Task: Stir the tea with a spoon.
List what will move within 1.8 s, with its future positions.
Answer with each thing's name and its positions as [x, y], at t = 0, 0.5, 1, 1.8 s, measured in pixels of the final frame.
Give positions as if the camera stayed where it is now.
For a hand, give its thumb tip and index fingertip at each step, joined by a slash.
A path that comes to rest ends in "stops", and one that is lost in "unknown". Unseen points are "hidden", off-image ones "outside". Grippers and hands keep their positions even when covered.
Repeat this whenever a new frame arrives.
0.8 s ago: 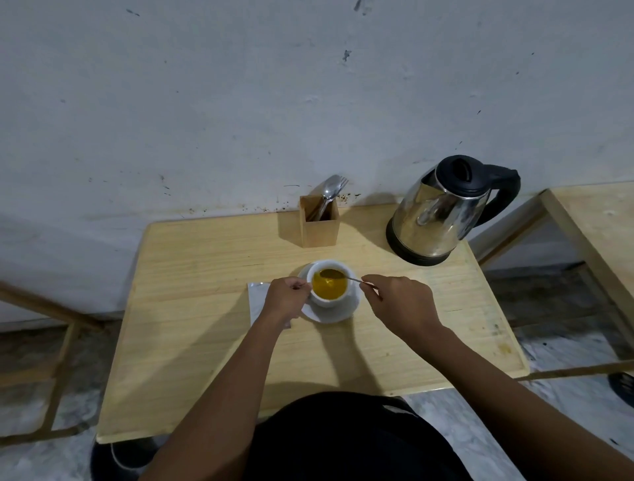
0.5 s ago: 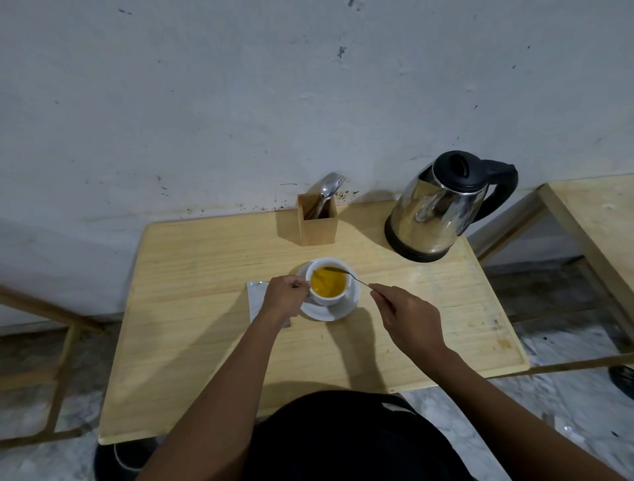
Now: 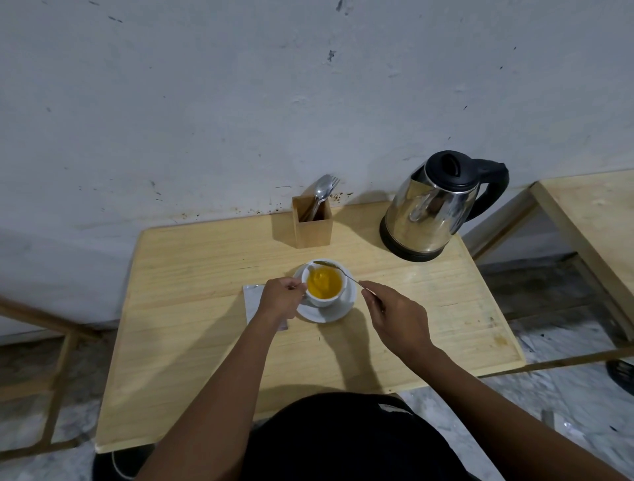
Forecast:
metal spoon: [348, 277] [348, 280] [364, 272] [367, 277]
right hand: [370, 294]/[364, 286] [369, 297]/[363, 288] [384, 293]/[379, 300] [376, 292]/[380, 304]

